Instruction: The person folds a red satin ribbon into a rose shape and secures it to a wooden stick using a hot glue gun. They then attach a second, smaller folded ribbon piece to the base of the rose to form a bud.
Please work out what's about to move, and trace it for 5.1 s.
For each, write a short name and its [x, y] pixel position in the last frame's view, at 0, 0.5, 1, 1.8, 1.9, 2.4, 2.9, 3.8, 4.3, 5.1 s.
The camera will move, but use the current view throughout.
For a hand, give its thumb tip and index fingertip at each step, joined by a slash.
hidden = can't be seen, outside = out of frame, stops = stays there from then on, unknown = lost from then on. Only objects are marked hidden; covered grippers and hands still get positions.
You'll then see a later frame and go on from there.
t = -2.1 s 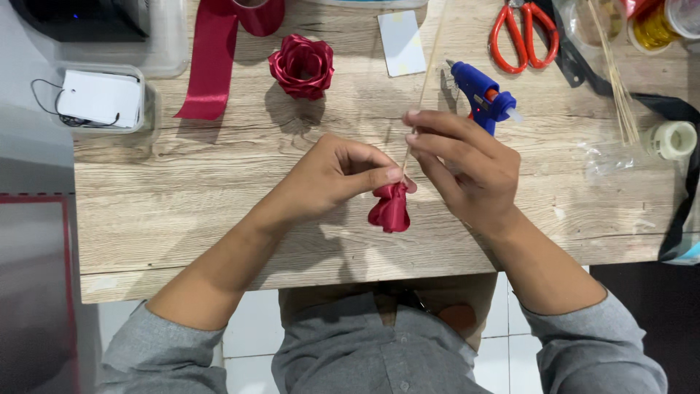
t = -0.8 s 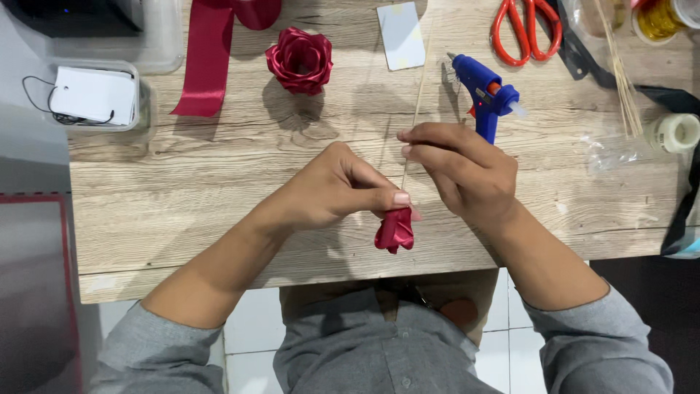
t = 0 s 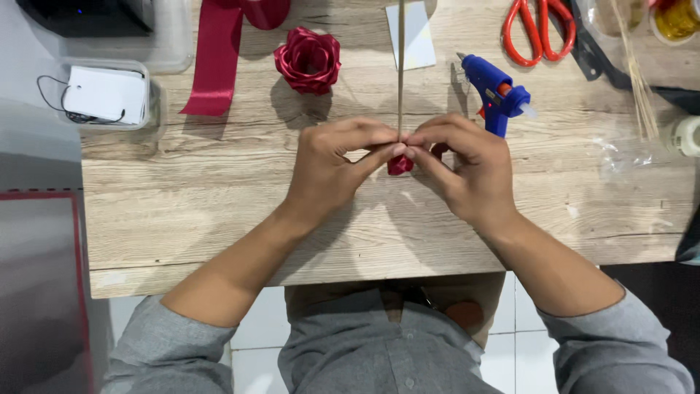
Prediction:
red ribbon rose on wooden stick: [400, 162] [399, 158] [413, 107] [387, 93] [418, 65] [559, 109] [614, 33] [269, 33] [267, 78] [397, 144]
small red ribbon petal ring: [308, 58] [308, 58] [308, 58] [307, 58] [306, 65] [381, 138] [405, 174] [347, 114] [250, 72] [371, 149]
left hand: [408, 150]/[408, 143] [403, 150]/[409, 131] [383, 126]/[391, 129] [312, 79]/[308, 70] [324, 82]/[304, 77] [379, 129]/[377, 126] [423, 205]/[407, 137] [373, 123]/[340, 63] [286, 60]/[243, 21] [392, 125]/[400, 126]
right hand: [407, 148]/[408, 140] [408, 143]/[407, 139] [387, 169]/[386, 168] [415, 167]/[423, 171] [425, 152]/[430, 161] [565, 109]/[563, 108] [485, 130]/[492, 130] [401, 166]/[397, 173] [443, 147]/[443, 157] [492, 119]/[467, 123]

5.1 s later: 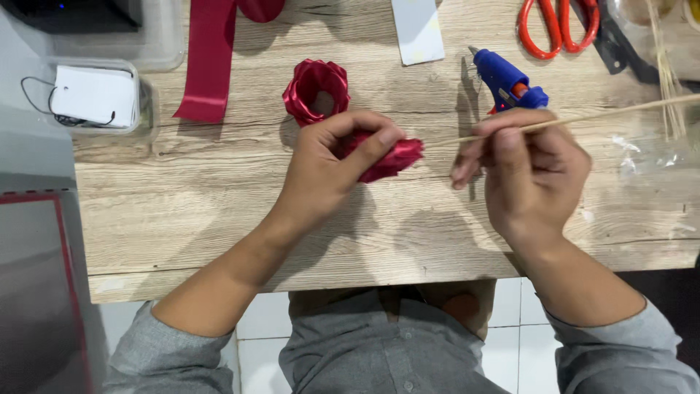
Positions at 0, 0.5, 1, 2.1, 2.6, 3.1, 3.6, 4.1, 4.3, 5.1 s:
red ribbon rose on wooden stick: [400, 153] [397, 206] [372, 150] [375, 160] [375, 161] [378, 159] [379, 157] stops
small red ribbon petal ring: [372, 160] [375, 219] [375, 179] [380, 186] [382, 188] [387, 185] [392, 182] [389, 183] [387, 182] [399, 177]
blue hot glue gun: [507, 83] [507, 83] [507, 83] [480, 150] [495, 148] [482, 152] [490, 148] [485, 153] [485, 151] [509, 135]
left hand: [395, 133]/[404, 133] [422, 194]/[423, 180] [368, 115]/[362, 92] [375, 126]/[367, 107] [374, 126]/[364, 109] [374, 125]/[367, 108] [368, 123]/[362, 108] [370, 124]/[366, 110] [367, 123]/[363, 113] [372, 126]/[363, 115]
right hand: [505, 129]/[477, 130] [457, 146]/[440, 158] [512, 157]/[553, 79] [449, 171]/[466, 160] [460, 170]/[474, 161] [449, 173]/[465, 162] [457, 169]/[472, 156] [452, 174]/[470, 161] [452, 172]/[470, 161] [477, 154]/[478, 147]

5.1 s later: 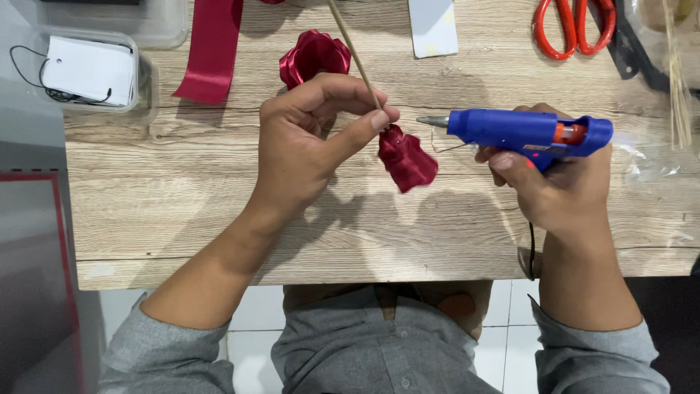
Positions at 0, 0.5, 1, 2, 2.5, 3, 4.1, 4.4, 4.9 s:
red ribbon rose on wooden stick: [399, 148] [394, 138] [402, 143] [398, 139] [401, 139] [398, 138] [436, 175] [454, 168] [440, 170]
blue hot glue gun: [527, 134] [529, 143] [514, 148] [507, 152] [512, 149] [586, 79] [537, 77] stops
left hand: [388, 116]/[380, 103] [381, 106]/[367, 93] [391, 115]/[375, 105] [387, 113]/[371, 103] [388, 113]/[372, 103] [387, 110]/[374, 101] [421, 161]/[427, 117] [436, 189]/[443, 146] [426, 202]/[433, 145]
right hand: [491, 152]/[491, 145] [494, 162]/[497, 148] [477, 169]/[486, 160] [471, 171]/[494, 157] [473, 166]/[502, 154] [554, 88]/[562, 92] [527, 140]/[519, 142] [548, 140]/[540, 137] [505, 148]/[499, 144]

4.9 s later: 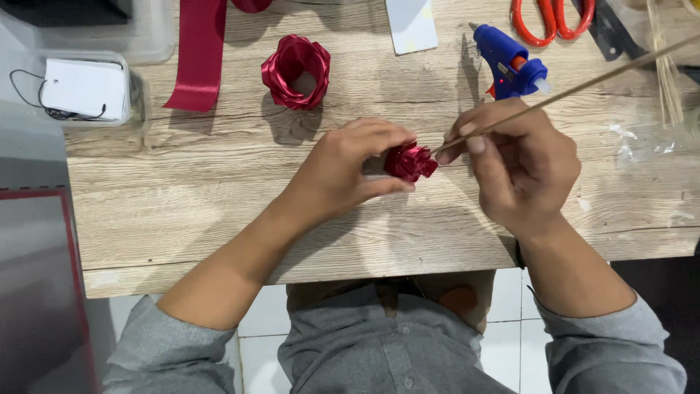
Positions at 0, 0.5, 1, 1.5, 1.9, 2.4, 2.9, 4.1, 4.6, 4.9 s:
red ribbon rose on wooden stick: [421, 161] [414, 160] [414, 161] [415, 162] [417, 160] [417, 155] [416, 153] [413, 145] [407, 150] [392, 141]
small red ribbon petal ring: [400, 162] [395, 161] [395, 162] [398, 163] [403, 164] [410, 162] [410, 160] [408, 157] [402, 160] [386, 151]
left hand: [412, 194]/[416, 138] [411, 184]/[414, 143] [412, 183]/[414, 145] [411, 189]/[416, 141] [401, 175]/[405, 148] [406, 163]/[409, 144] [410, 164]/[409, 145] [409, 158]/[408, 139] [406, 156]/[402, 149] [390, 144]/[389, 137]
right hand: [477, 134]/[474, 131] [448, 147]/[443, 146] [438, 151]/[437, 154] [449, 154]/[443, 130] [431, 178]/[423, 152] [426, 162]/[425, 150] [422, 158]/[432, 147] [420, 143]/[426, 133] [413, 151]/[420, 137] [402, 143]/[400, 133]

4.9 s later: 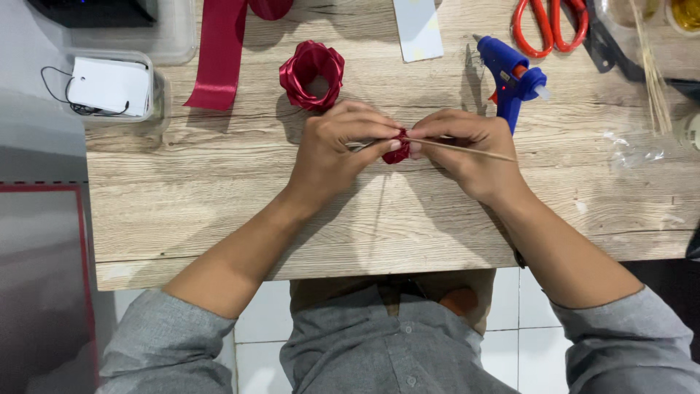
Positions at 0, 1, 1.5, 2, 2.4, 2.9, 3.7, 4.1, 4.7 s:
red ribbon rose on wooden stick: [401, 142] [403, 137] [406, 133] stops
small red ribbon petal ring: [396, 151] [398, 146] [403, 142] [404, 142] [397, 140] [402, 139] stops
left hand: [399, 144]/[399, 137] [402, 143]/[400, 134] [403, 137]/[406, 132] [410, 134]/[403, 107] [406, 139]/[394, 124] [404, 137]/[393, 128] [405, 132]/[383, 132] [407, 141]/[392, 134] [408, 136]/[400, 120]
right hand: [410, 145]/[409, 135] [408, 139]/[408, 129] [412, 135]/[413, 132] [412, 135]/[430, 131] [411, 137]/[420, 113] [415, 140]/[416, 128] stops

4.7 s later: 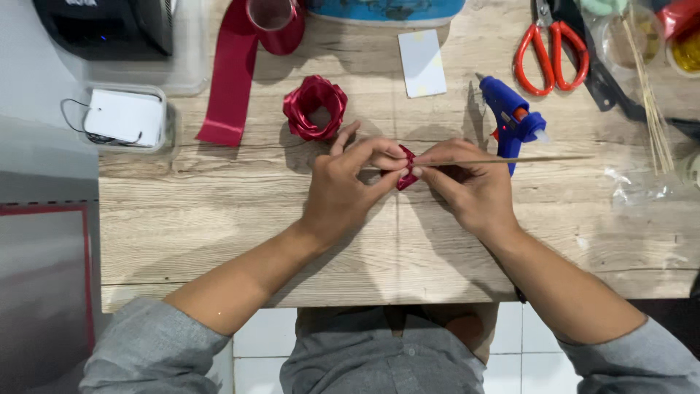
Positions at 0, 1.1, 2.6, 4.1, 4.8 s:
red ribbon rose on wooden stick: [409, 165] [409, 159] [407, 166] [410, 162] [437, 100]
small red ribbon petal ring: [406, 173] [404, 169] [401, 174] [405, 171] [435, 88]
left hand: [409, 173]/[401, 158] [408, 164]/[400, 153] [403, 170]/[391, 162] [411, 163]/[390, 168] [407, 171]/[392, 160]
right hand: [416, 168]/[415, 162] [414, 162]/[413, 152] [411, 168]/[409, 161] [415, 163]/[414, 156] [443, 189]/[439, 184]

